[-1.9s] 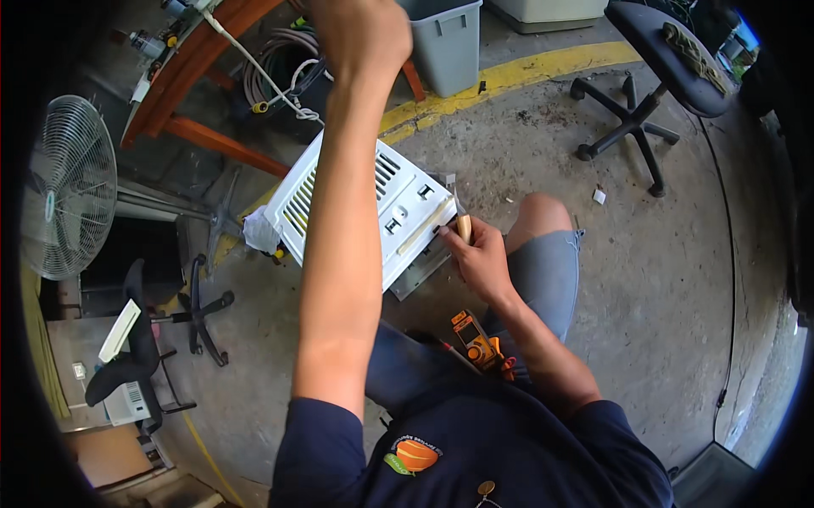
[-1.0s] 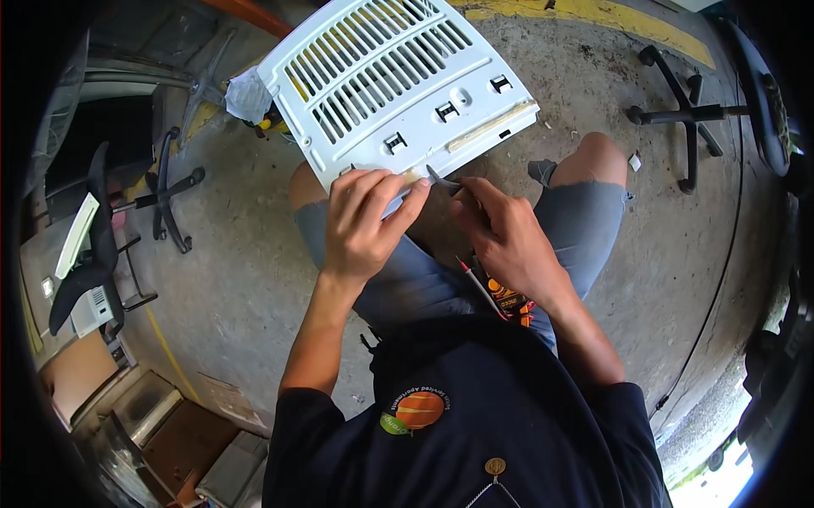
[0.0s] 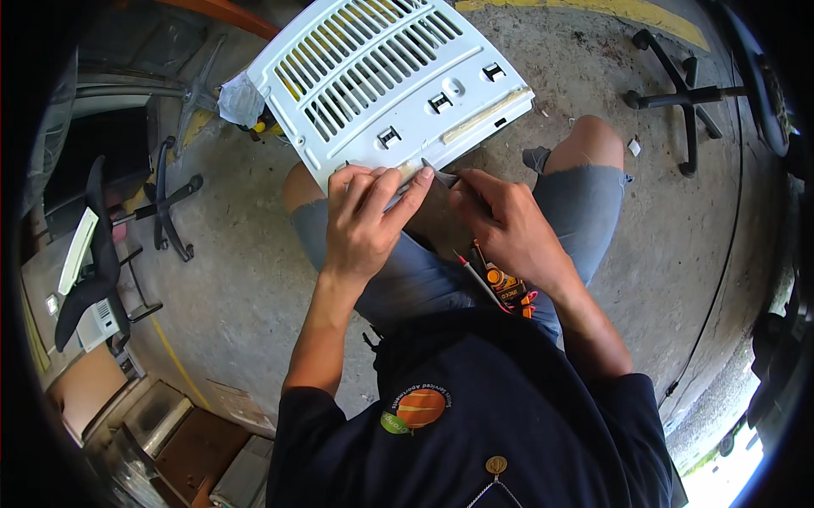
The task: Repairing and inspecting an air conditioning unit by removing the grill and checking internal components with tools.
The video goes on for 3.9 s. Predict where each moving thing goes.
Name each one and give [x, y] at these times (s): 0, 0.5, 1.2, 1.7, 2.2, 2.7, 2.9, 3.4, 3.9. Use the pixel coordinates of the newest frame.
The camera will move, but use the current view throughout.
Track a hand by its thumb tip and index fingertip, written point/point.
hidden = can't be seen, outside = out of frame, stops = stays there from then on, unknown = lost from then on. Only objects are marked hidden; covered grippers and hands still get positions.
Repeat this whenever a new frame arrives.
small wooden-handled knife: [448, 180] [454, 176] [457, 171] [455, 172] [463, 167] [478, 159] [478, 157] [443, 178] [440, 180]
left hand: [406, 194]/[425, 174] [405, 194]/[429, 171] [403, 195]/[431, 169] [402, 195]/[434, 166] [400, 195]/[444, 161] [397, 188]/[452, 150] [402, 190]/[440, 159] [403, 190]/[422, 175] [406, 189]/[426, 174]
right hand: [461, 204]/[456, 199] [468, 201]/[468, 203] [469, 198]/[471, 201] [471, 197]/[472, 200] [478, 193]/[481, 200] [487, 182]/[493, 195] [489, 182]/[493, 195] [458, 199]/[462, 207] [455, 201]/[458, 208]

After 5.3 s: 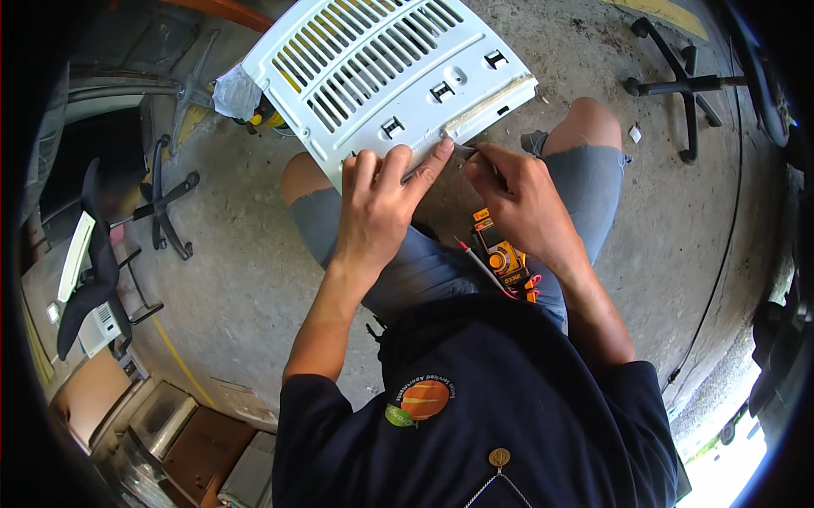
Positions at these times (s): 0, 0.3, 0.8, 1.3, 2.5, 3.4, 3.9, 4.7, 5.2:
small wooden-handled knife: [467, 151] [450, 164] [463, 157] [454, 162] [490, 141] [474, 142] [479, 139] [480, 137] [495, 127]
left hand: [402, 174]/[435, 149] [409, 175]/[439, 154] [409, 178]/[440, 156] [420, 179]/[446, 152] [425, 168]/[456, 131] [436, 156]/[461, 140] [439, 158]/[466, 139] [436, 157]/[469, 135] [431, 154]/[478, 125]
right hand: [479, 178]/[481, 183] [463, 187]/[464, 191] [478, 181]/[480, 187] [472, 184]/[476, 192] [493, 162]/[497, 171] [493, 167]/[492, 172] [496, 167]/[495, 172] [496, 167]/[493, 172] [505, 158]/[504, 163]

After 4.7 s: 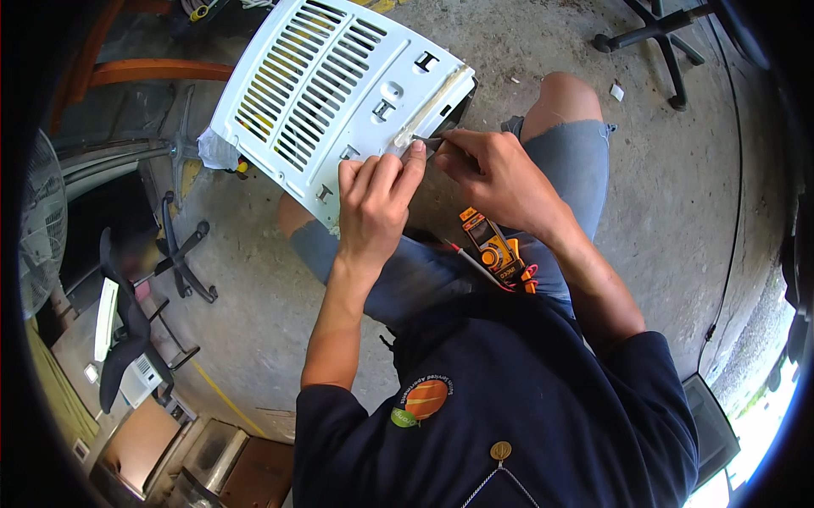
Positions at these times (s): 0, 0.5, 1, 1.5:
small wooden-handled knife: [435, 142] [446, 129] stops
left hand: [401, 171]/[425, 142] [396, 169]/[431, 130] [410, 154]/[432, 124] [410, 153]/[432, 126]
right hand: [456, 168]/[457, 173] [463, 157]/[466, 161] [463, 150]/[469, 157] [467, 147]/[468, 151]

